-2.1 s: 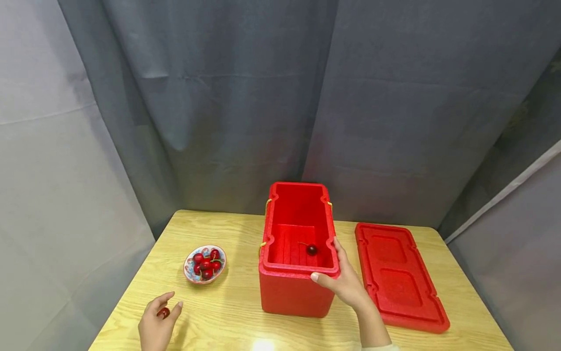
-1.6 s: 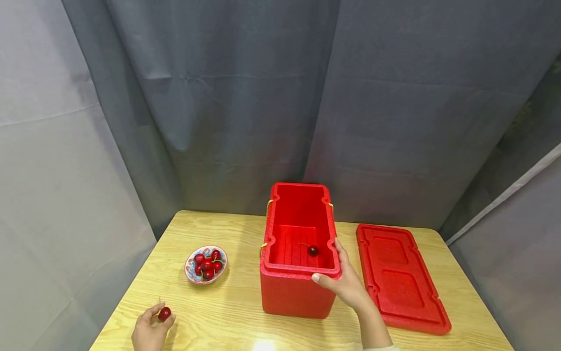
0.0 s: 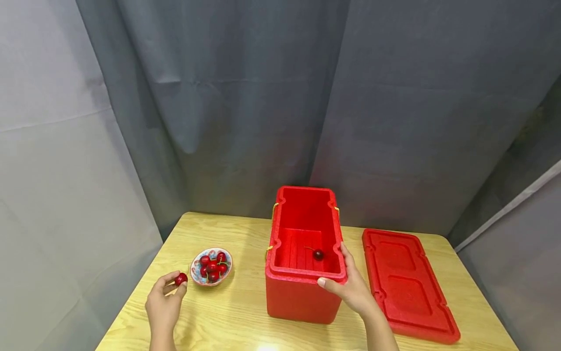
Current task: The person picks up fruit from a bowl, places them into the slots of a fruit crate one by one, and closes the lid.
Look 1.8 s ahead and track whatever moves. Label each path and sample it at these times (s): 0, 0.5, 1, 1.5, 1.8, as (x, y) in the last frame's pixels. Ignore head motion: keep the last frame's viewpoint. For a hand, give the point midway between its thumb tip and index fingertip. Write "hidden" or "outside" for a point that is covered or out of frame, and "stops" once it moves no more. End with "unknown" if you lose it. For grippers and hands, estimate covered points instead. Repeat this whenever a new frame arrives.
dark red cherry with stem: (181, 279) (200, 261) (229, 246) (243, 229) (249, 219)
left hand: (193, 274) (211, 258) (240, 245) (255, 228) (260, 218)

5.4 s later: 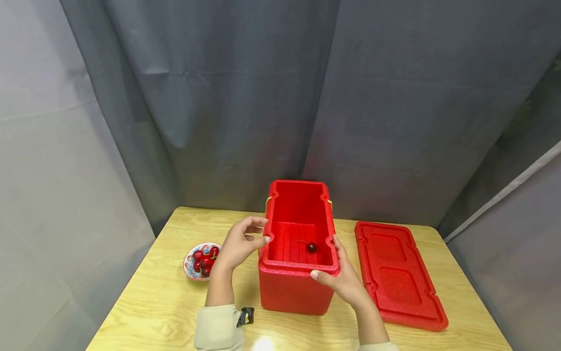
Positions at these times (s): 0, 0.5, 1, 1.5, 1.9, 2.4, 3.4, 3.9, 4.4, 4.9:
dark red cherry with stem: (215, 252) (215, 252) (215, 252) (215, 252) (215, 252) (215, 251) (214, 250) (219, 249) (229, 246) (236, 234)
left hand: (276, 228) (255, 242) (237, 253) (225, 256) (224, 252) (226, 249) (225, 248) (228, 247) (239, 243) (245, 231)

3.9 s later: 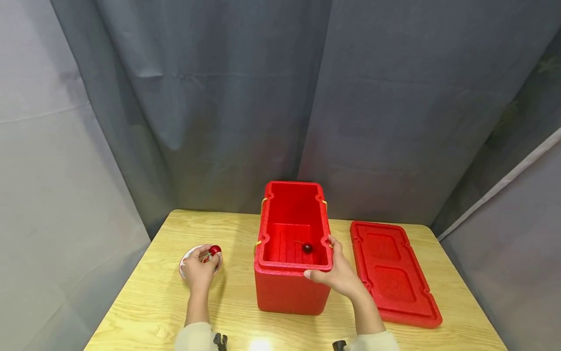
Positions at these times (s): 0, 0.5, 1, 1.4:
dark red cherry with stem: (215, 251) (224, 248) (231, 235) (236, 220)
left hand: (224, 249) (235, 244) (241, 232) (246, 217)

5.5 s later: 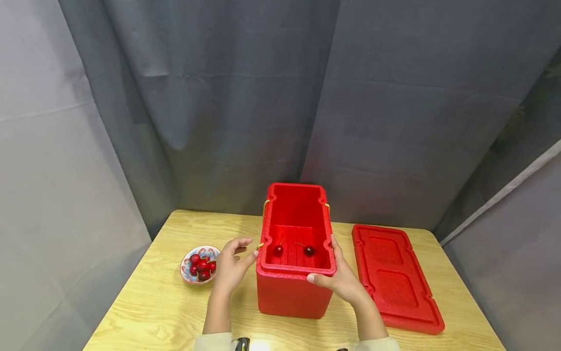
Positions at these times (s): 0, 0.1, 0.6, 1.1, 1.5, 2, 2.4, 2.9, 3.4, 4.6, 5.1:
bright red cherry with stem: (202, 265) (202, 265) (202, 265) (202, 265) (202, 264) (203, 263) (205, 264) (204, 264) (205, 267) (218, 253) (231, 242)
left hand: (264, 244) (261, 246) (237, 259) (220, 260) (216, 259) (216, 260) (217, 262) (217, 261) (218, 264) (231, 251) (243, 240)

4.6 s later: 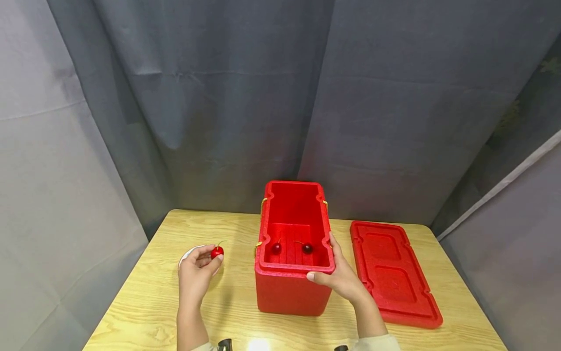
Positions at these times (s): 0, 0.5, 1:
bright red cherry with stem: (216, 253) (229, 242) (238, 227)
left hand: (230, 250) (241, 239) (249, 226)

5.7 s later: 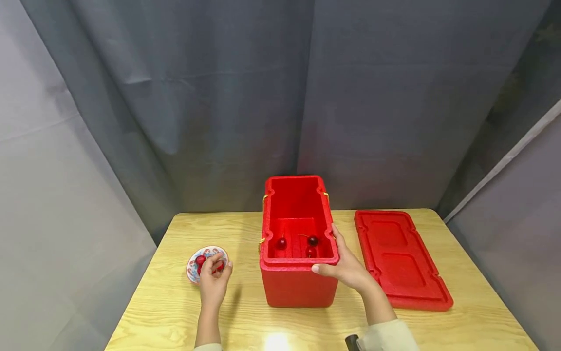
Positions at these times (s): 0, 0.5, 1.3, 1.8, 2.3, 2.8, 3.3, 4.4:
red cherry with stem: (201, 260) (201, 260) (202, 261) (206, 259) (206, 258) (207, 258) (210, 257) (226, 253)
left hand: (238, 256) (217, 257) (215, 256) (217, 256) (217, 256) (219, 256) (221, 255) (236, 248)

